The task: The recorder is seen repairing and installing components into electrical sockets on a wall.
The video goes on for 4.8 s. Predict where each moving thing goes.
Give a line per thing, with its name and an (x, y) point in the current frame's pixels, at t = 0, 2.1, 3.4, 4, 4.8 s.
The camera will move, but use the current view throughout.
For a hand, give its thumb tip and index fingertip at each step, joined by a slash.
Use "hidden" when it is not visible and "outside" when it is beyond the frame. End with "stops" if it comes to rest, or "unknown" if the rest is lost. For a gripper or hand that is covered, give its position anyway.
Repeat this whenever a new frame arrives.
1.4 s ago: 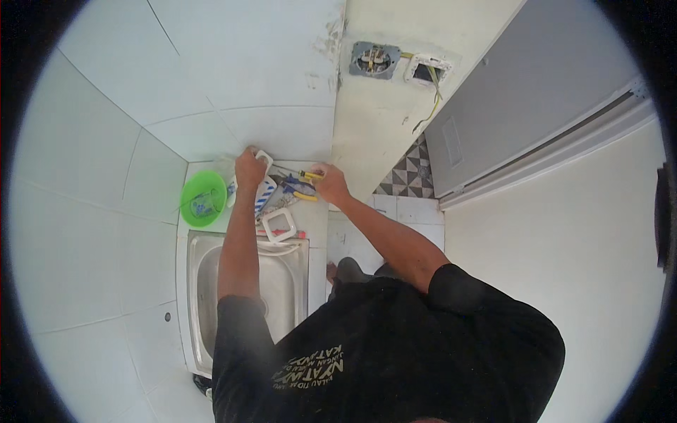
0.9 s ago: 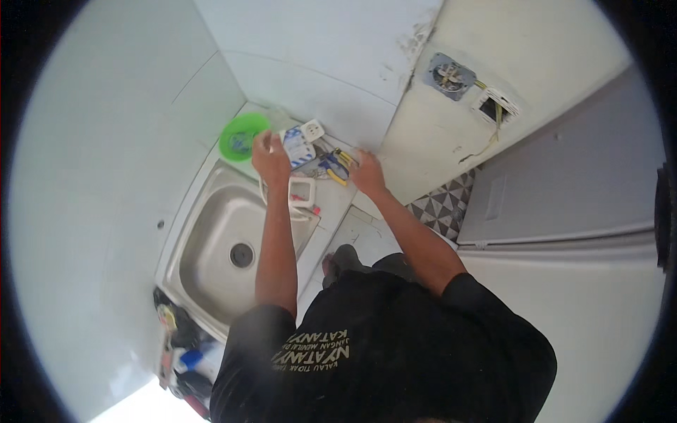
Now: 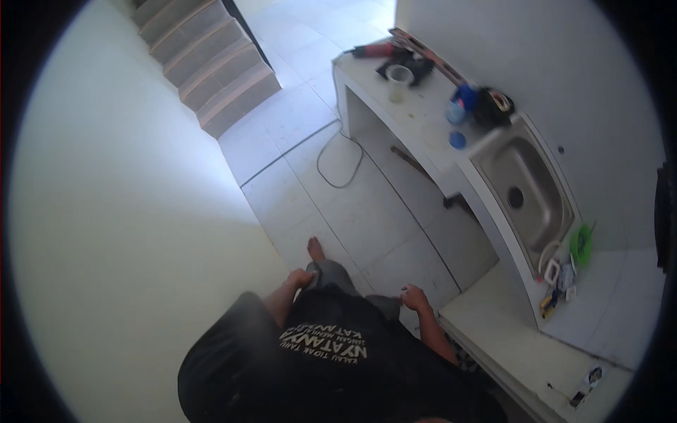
left hand: (316, 274)/(303, 281) (343, 13)/(342, 14) outside outside (472, 4)/(468, 3)
right hand: (399, 295)/(403, 288) outside/(398, 3) (500, 8)/(502, 11) (524, 20)/(523, 22) (500, 10)/(499, 11)

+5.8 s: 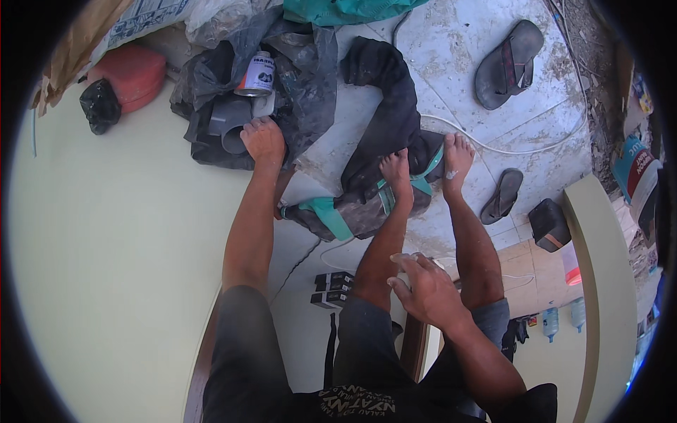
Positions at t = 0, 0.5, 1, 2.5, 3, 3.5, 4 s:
white square socket with cover plate: hidden hidden (281, 268) (226, 366) (204, 344) (205, 337) (217, 335)
black plastic bag of supplies: (259, 97) (257, 90) (179, 178) hidden hidden hidden hidden
clear plastic wrapper: hidden hidden (271, 260) (226, 366) (203, 344) (205, 337) (217, 335)
left hand: (268, 125)/(264, 124) (265, 106)/(263, 108) (286, 288)/(291, 265) (224, 363)/(221, 353) (205, 345)/(203, 341) (207, 338)/(207, 334) (216, 337)/(217, 335)
right hand: (396, 280)/(400, 257) (408, 284)/(410, 256) (411, 285)/(411, 253) (219, 367)/(221, 365) (200, 344)/(199, 343) (202, 337)/(201, 336) (214, 334)/(213, 333)

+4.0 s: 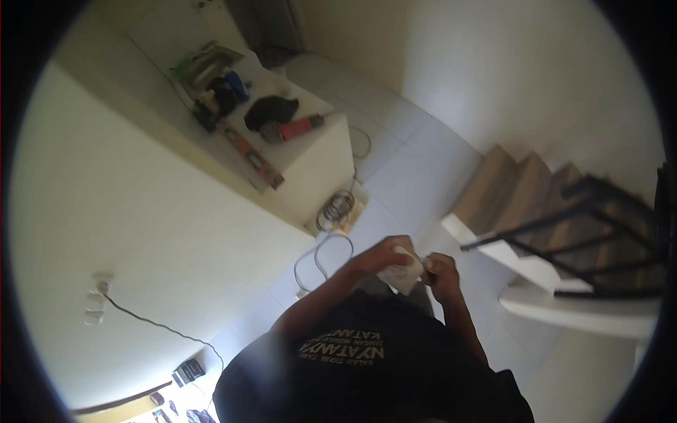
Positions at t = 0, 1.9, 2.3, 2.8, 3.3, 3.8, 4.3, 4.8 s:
white square socket with cover plate: (402, 271) (259, 25) (222, 38) (205, 49) (201, 53) (196, 53) (187, 58) (176, 62)
clear plastic wrapper: (404, 271) (258, 22) (220, 35) (203, 46) (199, 52) stops
left hand: (413, 264)/(411, 261) (258, 26)/(256, 29) (216, 39)/(218, 39) (193, 59)/(196, 57) (186, 65)/(187, 63) (200, 53)/(199, 57) (189, 58)/(187, 61) (177, 60)/(175, 65)
right hand: (430, 266)/(428, 272) (256, 21)/(255, 23) (217, 36)/(218, 36) (202, 42)/(203, 44) (199, 51)/(199, 53) (196, 47)/(194, 52) (202, 52)/(200, 53) (214, 55)/(214, 55)

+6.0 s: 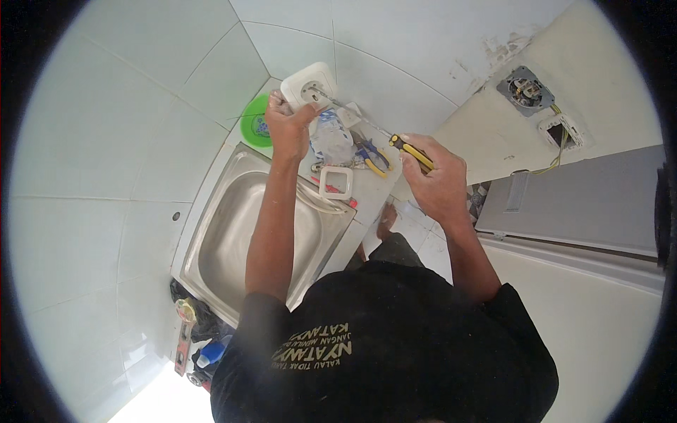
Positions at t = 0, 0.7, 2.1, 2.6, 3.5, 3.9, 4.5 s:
yellow and black screwdriver: (395, 142) (399, 150) (392, 152) (393, 151) (392, 144) (391, 139) (316, 84)
white square socket with cover plate: (310, 89) (316, 92) (317, 92) (320, 98) (330, 115) (327, 126) (302, 117)
left hand: (315, 105)/(297, 91) (321, 107)/(303, 82) (323, 107)/(307, 87) (326, 110)/(309, 89) (305, 110)/(315, 104) (298, 124)/(319, 109) (284, 106)/(295, 95)
right hand: (407, 156)/(407, 138) (410, 166)/(411, 147) (405, 171)/(400, 153) (406, 165)/(402, 151) (401, 152)/(401, 144) (404, 147)/(403, 137) (331, 81)/(321, 43)

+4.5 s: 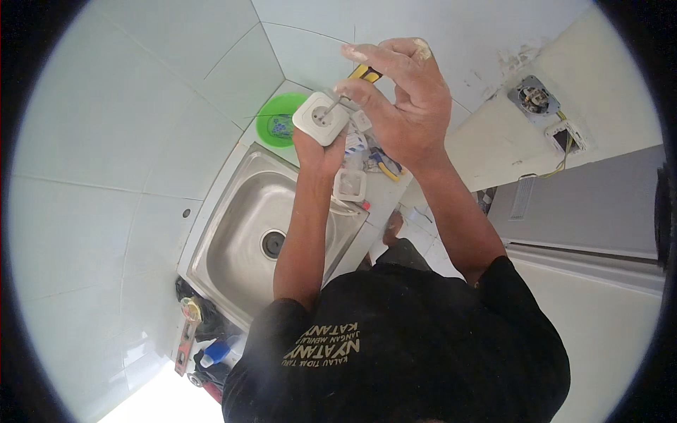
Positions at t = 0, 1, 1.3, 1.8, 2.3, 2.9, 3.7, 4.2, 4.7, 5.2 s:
yellow and black screwdriver: (354, 80) (303, 68) (369, 69) (378, 85) (400, 96) (392, 86) (364, 96) (366, 94) (352, 102) (358, 113)
white square socket with cover plate: (322, 117) (315, 114) (321, 130) (325, 131) (336, 133) (352, 138) (340, 143) (343, 140) (339, 144) (345, 135)
left hand: (305, 106)/(316, 96) (303, 104)/(311, 95) (303, 122)/(316, 110) (304, 122)/(319, 109) (317, 123)/(330, 111) (337, 124)/(350, 113) (347, 136)/(348, 123) (376, 150)/(364, 126) (373, 143)/(361, 122) (327, 128)/(341, 116)
right hand: (363, 81)/(358, 45) (309, 102)/(307, 97) (338, 104)/(337, 96) (343, 112)/(343, 108) (361, 120)/(360, 111) (362, 122)/(360, 112) (362, 120)/(361, 108) (357, 118)/(361, 110) (358, 119)/(358, 114) (347, 148)/(365, 121)

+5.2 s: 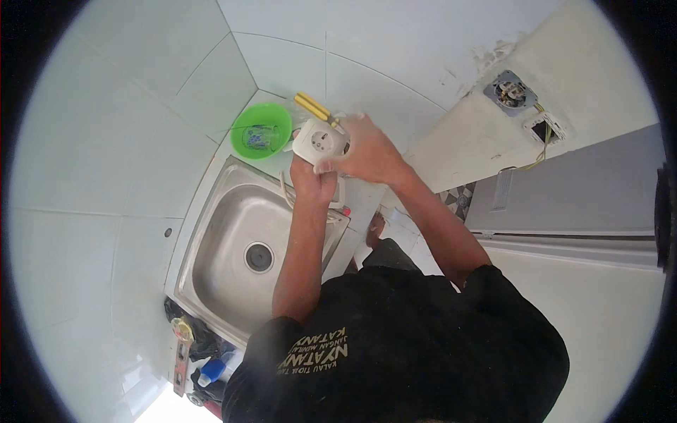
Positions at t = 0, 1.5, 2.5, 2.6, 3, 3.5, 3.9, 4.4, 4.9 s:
yellow and black screwdriver: (331, 121) (349, 128) (489, 169) (490, 183) (454, 185) (497, 146) (496, 134) (499, 140) (502, 139)
white square socket with cover plate: (319, 143) (346, 149) stops
left hand: (301, 138)/(314, 124) (315, 132)/(296, 125) (477, 94)/(398, 57) (486, 97)/(406, 54) (462, 70)/(421, 41) (483, 100)/(405, 49) (478, 96)/(402, 47) unknown
right hand: (322, 156)/(339, 127) (351, 143)/(357, 136) (482, 191)/(473, 186) (475, 200)/(464, 197) (444, 207)/(435, 202) (489, 167)/(487, 159) (490, 156)/(488, 151) (496, 162)/(497, 158) (498, 159)/(499, 157)

